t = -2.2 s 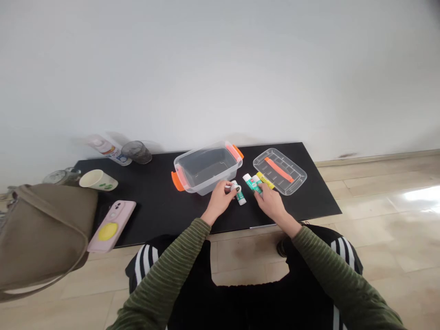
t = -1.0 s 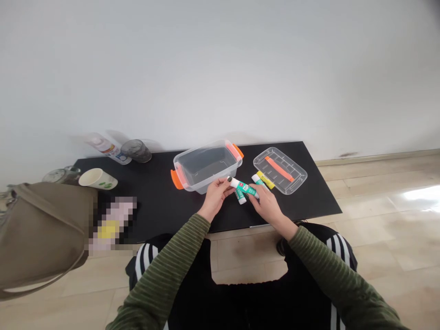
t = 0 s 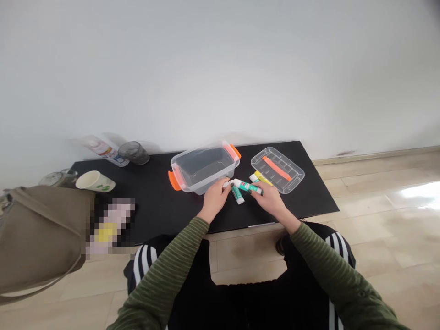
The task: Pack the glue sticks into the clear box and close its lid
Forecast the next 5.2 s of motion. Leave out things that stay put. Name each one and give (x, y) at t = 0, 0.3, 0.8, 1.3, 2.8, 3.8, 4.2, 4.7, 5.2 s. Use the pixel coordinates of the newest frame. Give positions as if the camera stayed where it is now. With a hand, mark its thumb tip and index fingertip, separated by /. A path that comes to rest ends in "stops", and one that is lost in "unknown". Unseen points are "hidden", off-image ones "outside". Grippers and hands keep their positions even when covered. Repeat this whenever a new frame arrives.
clear plastic box with orange latches: (204, 169) (204, 169) (204, 169) (204, 169) (204, 169) (204, 169) (204, 169) (204, 169) (206, 184)
green and white glue stick: (236, 192) (236, 192) (236, 192) (235, 191) (244, 190) (241, 200) (249, 198) (249, 196) (202, 185)
left hand: (232, 186)/(232, 180) (230, 192)/(233, 184) (225, 192)/(229, 188) (226, 193)/(228, 188) (235, 183)/(234, 182) (238, 186)/(240, 183) (237, 198)/(235, 186) (210, 187)/(212, 182) (201, 207)/(199, 194)
right hand: (253, 191)/(251, 186) (254, 189)/(255, 186) (251, 191)/(252, 188) (238, 196)/(241, 194) (251, 197)/(246, 189) (243, 198)/(239, 202) (250, 193)/(244, 200) (251, 194)/(246, 195) (208, 191)/(209, 184)

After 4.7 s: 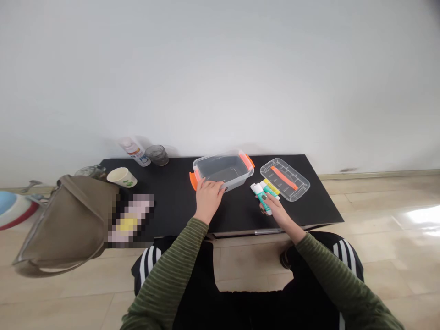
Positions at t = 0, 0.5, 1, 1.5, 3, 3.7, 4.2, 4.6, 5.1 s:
clear plastic box with orange latches: (221, 172) (224, 184) (225, 184) (225, 187) stops
green and white glue stick: (262, 197) (223, 184) (209, 197) (213, 205) stops
green and white glue stick: (260, 193) (260, 193) (260, 193) hidden (218, 192) (215, 202) stops
green and white glue stick: (269, 192) (269, 192) (269, 192) (269, 192) (269, 192) (269, 192) (260, 196) (260, 199) (236, 185)
left hand: (226, 188)/(228, 185) (220, 204)/(218, 192) (207, 196)/(196, 179) stops
right hand: (263, 197)/(257, 199) (226, 190)/(226, 185) (214, 206)/(215, 204) (257, 184)/(253, 177) (231, 191)/(232, 188) (248, 180)/(245, 170) (264, 193)/(263, 188) (262, 201)/(260, 195) (239, 187)/(241, 179)

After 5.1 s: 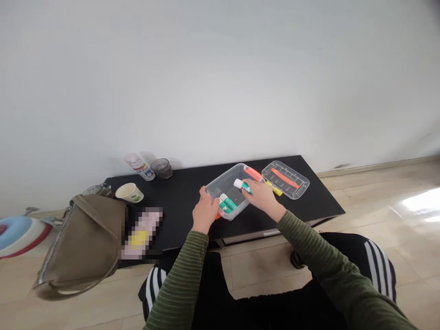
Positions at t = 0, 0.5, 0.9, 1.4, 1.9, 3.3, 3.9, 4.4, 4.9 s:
clear plastic box with orange latches: (233, 190) (233, 190) (235, 190) (235, 191) (236, 191) (239, 190) (241, 190) (245, 188) (254, 186)
green and white glue stick: (243, 187) (234, 190) (235, 196) (241, 196) stops
yellow glue stick: (275, 189) (275, 189) (275, 189) hidden hidden (252, 184) (252, 191) (261, 183) (261, 183)
left hand: (215, 199)/(205, 188) (216, 198)/(205, 187) (216, 199)/(206, 186) (216, 198)/(206, 186) (216, 198)/(207, 186) (222, 196)/(214, 183) (222, 196)/(214, 182) (224, 191)/(217, 179) (230, 188)/(226, 174)
right hand: (245, 189)/(246, 182) (237, 192)/(237, 188) (239, 194)/(236, 193) (270, 179)/(267, 173) (270, 180)/(266, 176) (257, 186)/(255, 182) (254, 186)/(255, 185) (286, 191)/(285, 183) (288, 190)/(286, 193)

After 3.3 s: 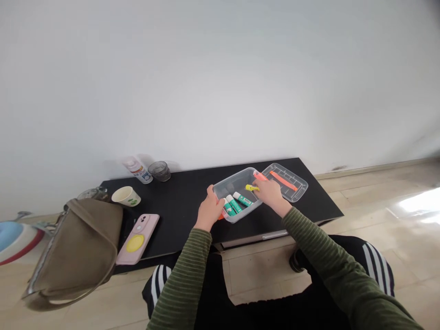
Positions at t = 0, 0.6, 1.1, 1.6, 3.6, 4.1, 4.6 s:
clear plastic box with orange latches: (238, 193) (240, 193) (244, 191) (253, 189) (253, 191) (254, 194) (257, 194)
clear lid with orange handle: (284, 182) (284, 182) (284, 181) (286, 179) (259, 187) (258, 192) (258, 191)
left hand: (221, 200)/(213, 186) (221, 199)/(213, 186) (223, 195)/(216, 182) (229, 191)/(225, 178) (226, 181)/(228, 179) (230, 185)/(228, 178) (229, 188)/(228, 177)
right hand: (256, 189)/(254, 185) (253, 189)/(254, 188) (285, 193)/(284, 185) (287, 193)/(285, 196) (271, 169)/(274, 173) (265, 171)/(263, 170) (262, 169)/(263, 171)

